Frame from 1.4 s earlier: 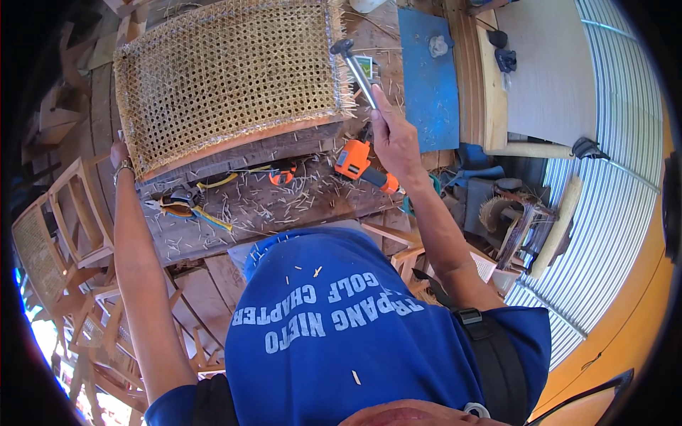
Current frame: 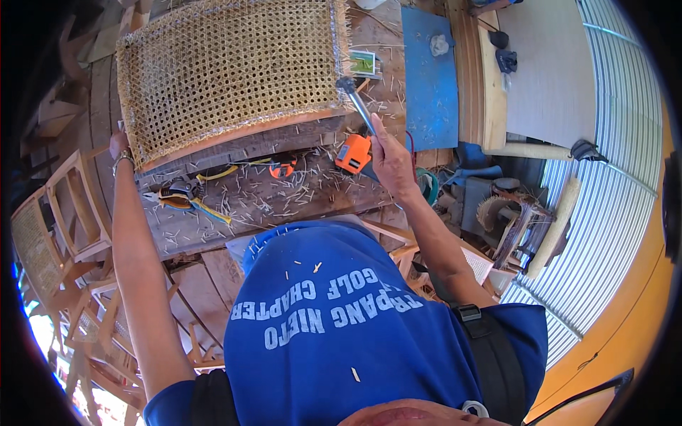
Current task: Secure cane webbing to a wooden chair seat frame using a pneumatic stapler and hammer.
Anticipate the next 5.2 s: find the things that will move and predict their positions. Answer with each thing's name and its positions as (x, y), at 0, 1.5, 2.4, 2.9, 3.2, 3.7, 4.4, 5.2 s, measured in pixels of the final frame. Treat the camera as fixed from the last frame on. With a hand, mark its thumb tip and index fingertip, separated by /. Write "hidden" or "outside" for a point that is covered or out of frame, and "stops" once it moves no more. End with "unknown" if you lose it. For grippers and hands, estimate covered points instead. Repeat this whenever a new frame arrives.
metal-handled hammer: (361, 110) (359, 110) (358, 31) (333, 24) (396, 73) (392, 205) (282, 134) (244, 134)
chisel with silver tubular handle: (121, 131) (120, 133) (127, 135) (129, 139) (131, 128) (102, 161) (235, 305) (190, 255)
left hand: (123, 123)/(119, 131) (121, 125)/(117, 132) (133, 123)/(128, 135) (127, 133)/(126, 140) (137, 117)/(130, 132) (93, 128)/(99, 137) (222, 292)/(228, 294) (181, 245)/(179, 239)
right hand: (376, 140)/(377, 116) (376, 141)/(377, 116) (365, 81)/(374, 53) (339, 52)/(346, 28) (382, 101)/(381, 99) (385, 226)/(376, 230) (301, 156)/(312, 157) (269, 154)/(264, 135)

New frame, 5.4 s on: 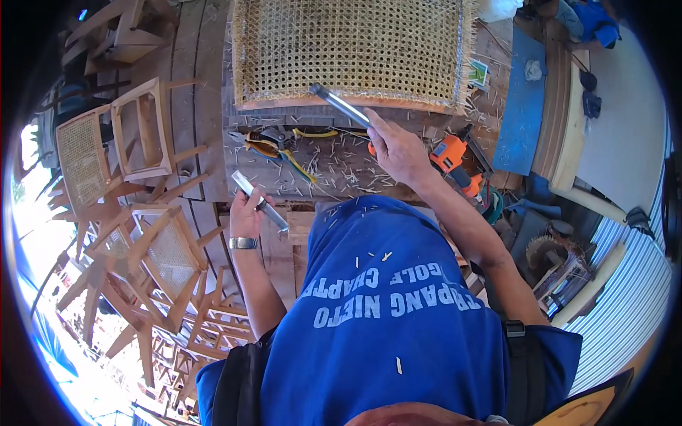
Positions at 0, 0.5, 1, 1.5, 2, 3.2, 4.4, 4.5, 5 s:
metal-handled hammer: (348, 111) (334, 104) (335, 101) (335, 103) (322, 97) (331, 115) (438, 118) (457, 125) (452, 125)
chisel with silver tubular handle: (260, 202) (253, 197) (269, 203) (282, 205) (284, 206) (280, 201) (321, 68) (332, 64) (368, 54)
left hand: (255, 190)/(254, 183) (249, 186)/(249, 181) (265, 193)/(265, 190) (277, 195)/(277, 194) (282, 195)/(281, 192) (285, 197)/(281, 191) (324, 58)/(313, 55) (340, 57)/(328, 53) (381, 49)/(366, 42)
right hand: (374, 132)/(370, 108) (358, 132)/(352, 106) (363, 130)/(356, 103) (361, 122)/(351, 99) (352, 119)/(341, 95) (364, 139)/(359, 116) (446, 155)/(454, 131) (453, 156)/(463, 133) (454, 155)/(462, 133)

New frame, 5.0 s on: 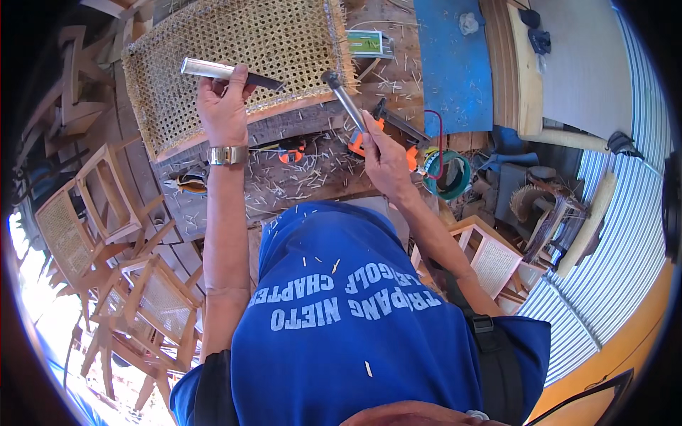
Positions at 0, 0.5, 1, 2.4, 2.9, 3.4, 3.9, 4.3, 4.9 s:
metal-handled hammer: (351, 108) (368, 90) (353, 120) (360, 103) (360, 107) (363, 113) (408, 111) (411, 112) (408, 106)
chisel with silver tubular handle: (232, 75) (242, 92) (160, 252) (186, 221) (167, 241) (163, 237) (201, 110) (300, 34) (329, 51)
left hand: (240, 65)/(229, 63) (238, 84)/(237, 84) (160, 237)/(161, 242) (183, 219)/(179, 214) (163, 242)/(157, 242) (160, 225)/(156, 233) (186, 110)/(178, 90) (308, 29)/(298, 8) (340, 52)/(337, 33)
right hand: (363, 138)/(364, 112) (366, 131)/(364, 128) (368, 143)/(366, 143) (375, 131)/(370, 127) (375, 135)/(370, 131) (382, 138)/(378, 134) (415, 143)/(411, 149) (420, 145)/(416, 151) (420, 137)/(418, 144)

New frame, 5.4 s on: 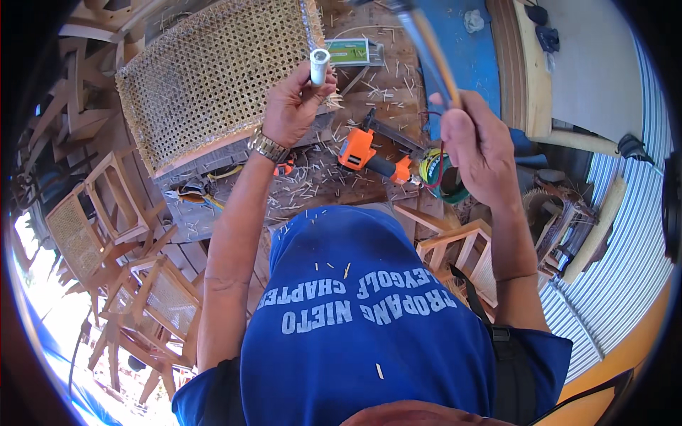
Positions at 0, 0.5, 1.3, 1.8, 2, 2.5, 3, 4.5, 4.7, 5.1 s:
metal-handled hammer: (435, 59) (381, 68) (426, 83) (390, 91) (399, 63) (349, 106) (362, 120) (435, 100) (432, 85) (388, 118)
chisel with silver tubular handle: (319, 77) (315, 78) (296, 83) (312, 91) (300, 75) (307, 84) (321, 88) (323, 73) (336, 67) (335, 88)
left hand: (331, 90)/(331, 75) (329, 89)/(329, 75) (307, 81)/(298, 72) (327, 89)/(313, 86) (324, 75)/(308, 76) (320, 87)/(312, 82) (328, 98)/(328, 84) (329, 84)/(330, 65) (338, 82)/(340, 68) (329, 99)/(338, 92)
right hand: (449, 114)/(437, 103) (426, 118)/(414, 78) (452, 139)/(452, 105) (429, 133)/(421, 99) (445, 143)/(440, 84) (410, 160)/(399, 113) (421, 165)/(410, 122) (451, 152)/(457, 119) (453, 141)/(458, 106) (424, 154)/(423, 117)

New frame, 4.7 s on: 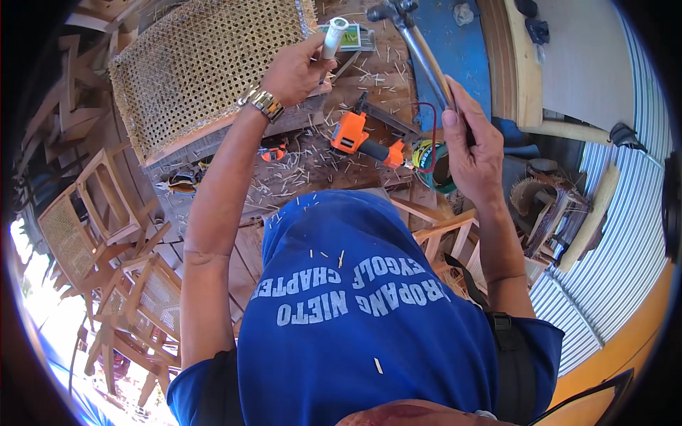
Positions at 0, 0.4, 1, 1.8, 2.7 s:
metal-handled hammer: (424, 59) (382, 92) (357, 104) (341, 93) (364, 90)
chisel with silver tubular handle: (328, 50) (328, 69) (251, 154) (238, 155) (282, 58)
left hand: (330, 64)/(332, 51) (322, 81)/(330, 74) (265, 158)/(264, 151) (243, 153)/(239, 145) (292, 65)/(289, 53)
right hand: (447, 113)/(451, 78) (419, 127)/(416, 90) (379, 129)/(376, 108) (362, 122)/(360, 97) (380, 121)/(378, 101)

